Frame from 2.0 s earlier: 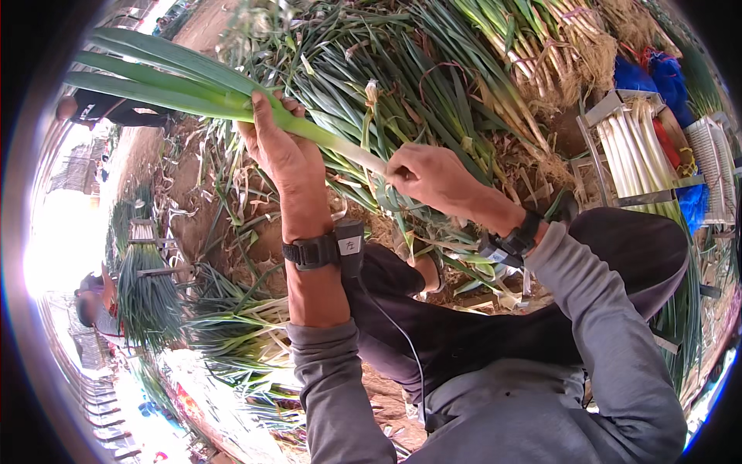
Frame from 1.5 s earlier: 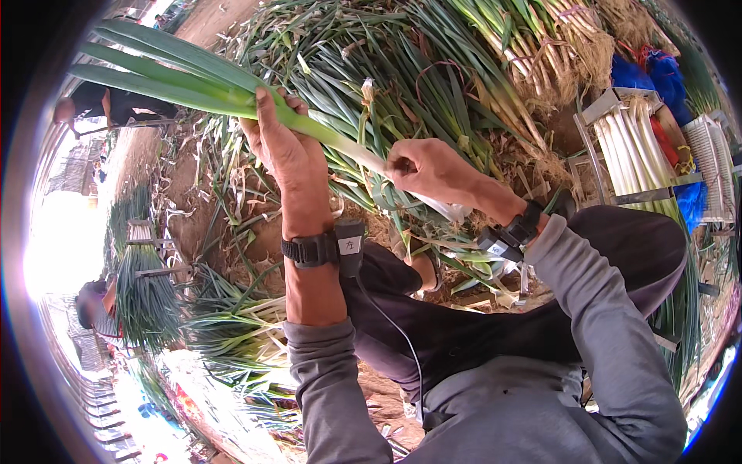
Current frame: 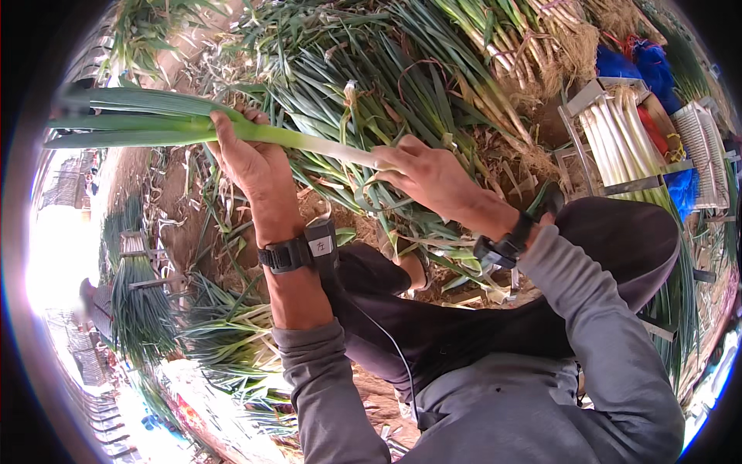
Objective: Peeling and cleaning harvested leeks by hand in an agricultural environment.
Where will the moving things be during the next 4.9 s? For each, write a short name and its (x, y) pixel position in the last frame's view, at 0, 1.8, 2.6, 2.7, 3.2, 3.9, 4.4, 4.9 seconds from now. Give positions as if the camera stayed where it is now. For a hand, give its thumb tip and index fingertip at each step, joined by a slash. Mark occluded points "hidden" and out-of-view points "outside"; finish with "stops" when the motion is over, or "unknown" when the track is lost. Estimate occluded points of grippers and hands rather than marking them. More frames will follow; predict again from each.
long leek with white stalk and green leaves: (264, 133) (625, 16) (653, 206) (643, 199) hidden hidden hidden hidden
left hand: (215, 112)/(215, 110) (412, 94)/(429, 89) (556, 136)/(552, 142) (578, 138)/(573, 147) (615, 138)/(605, 142) (591, 115)/(587, 123) (406, 92)/(418, 94) (336, 134)/(353, 130)
right hand: (388, 173)/(391, 158) (623, 29)/(626, 24) (649, 227)/(656, 226) (643, 218)/(646, 218) (643, 240)/(651, 243) (660, 217)/(658, 212) (514, 92)/(525, 97) (467, 191)/(475, 188)

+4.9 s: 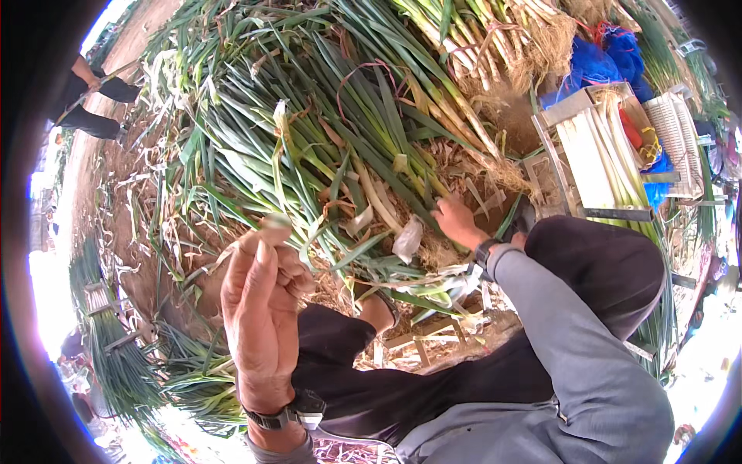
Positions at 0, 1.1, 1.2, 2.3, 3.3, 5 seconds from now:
long leek with white stalk and green leaves: (400, 168) (648, 246) (680, 277) (255, 221) (238, 201) (133, 257)
left hand: (260, 247)/(281, 230) (312, 207)/(333, 198) (309, 204)/(333, 195) (208, 188)/(254, 154) (217, 174)/(214, 165) (128, 241)/(112, 248)
right hand: (432, 214)/(441, 208) (723, 342)/(694, 283) unknown

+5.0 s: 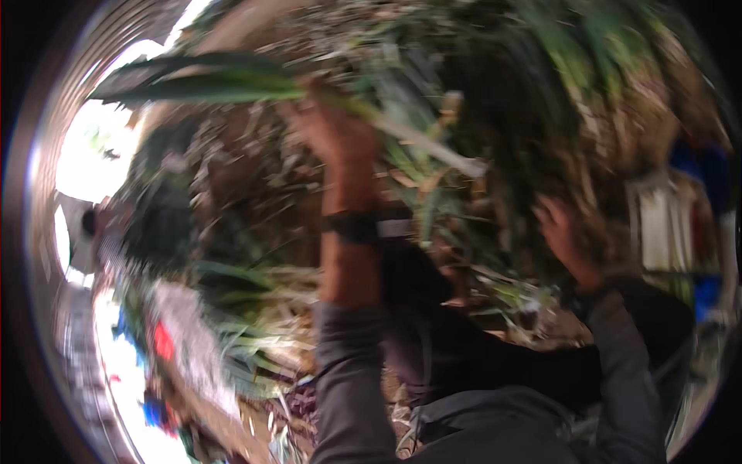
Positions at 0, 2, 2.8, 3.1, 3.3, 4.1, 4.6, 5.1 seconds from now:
long leek with white stalk and green leaves: (334, 100) (378, 93) (563, 112) (626, 131) (700, 157) (686, 284) hidden hidden
left hand: (341, 87)/(319, 82) (345, 66)/(361, 65) (537, 111)/(542, 122) (556, 117)/(563, 125) (553, 126)/(548, 126) (565, 167)/(565, 164) (548, 123)/(552, 126) (507, 112)/(514, 110)
right hand: (541, 213)/(542, 195) (558, 276)/(550, 264) (563, 109)/(554, 111) (618, 120)/(608, 117) (699, 150)/(694, 144) (673, 302)/(676, 302) (708, 259)/(708, 251) (561, 206)/(567, 206)

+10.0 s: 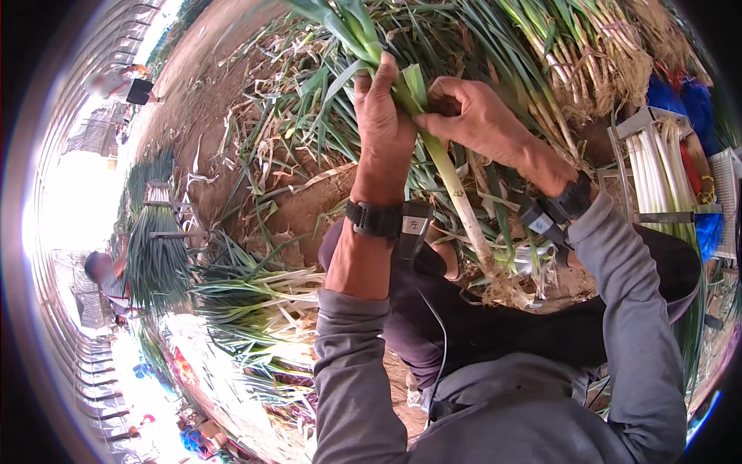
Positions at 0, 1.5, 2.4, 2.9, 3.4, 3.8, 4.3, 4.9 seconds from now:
leek with curved white stalk: (412, 107) (413, 90) (414, 93) (358, 101) (373, 100) (408, 97) (365, 115) (335, 111)
left hand: (382, 59)/(381, 60) (396, 68)/(399, 62) (382, 61)/(357, 54) (318, 68)/(317, 61) (344, 74)/(351, 67) (383, 71)/(398, 60) (342, 85)/(321, 71) (303, 90)/(300, 81)
right hand: (420, 125)/(420, 114) (444, 131)/(436, 123) (449, 146)/(453, 134) (517, 217)/(520, 211) (427, 109)/(424, 96) (404, 103)/(406, 92) (485, 127)/(484, 125) (469, 192)/(472, 189)

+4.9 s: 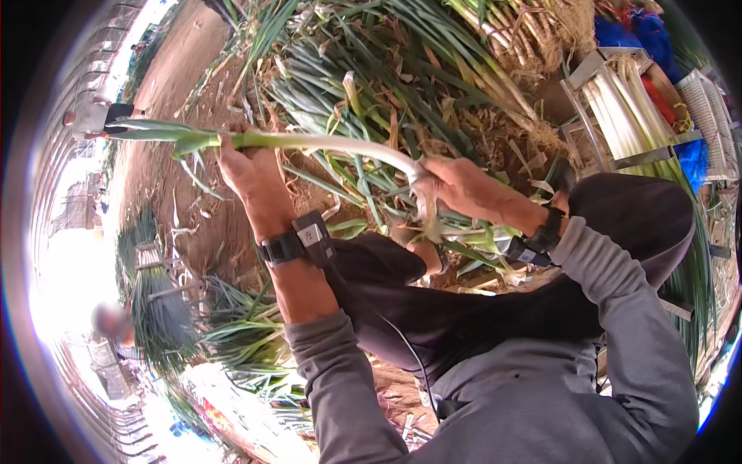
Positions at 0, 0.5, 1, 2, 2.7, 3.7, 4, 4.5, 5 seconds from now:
leek with curved white stalk: (278, 140) (290, 149) (293, 149) (284, 146) (295, 104) (310, 100) (307, 105) (288, 127) (256, 140)
left hand: (248, 127)/(245, 118) (266, 136)/(260, 125) (270, 137)/(266, 129) (265, 141)/(256, 136) (251, 106)/(256, 101) (271, 78)/(276, 79) (270, 81)/(265, 84) (238, 106)/(231, 110) (229, 134)/(208, 133)
right hand: (424, 186)/(429, 182) (411, 219)/(424, 208) (454, 221)/(459, 213) (427, 231)/(434, 227) (440, 179)/(428, 158) (459, 175)/(460, 172) (385, 158)/(389, 167) (464, 214)/(473, 204) (492, 214)/(492, 200)

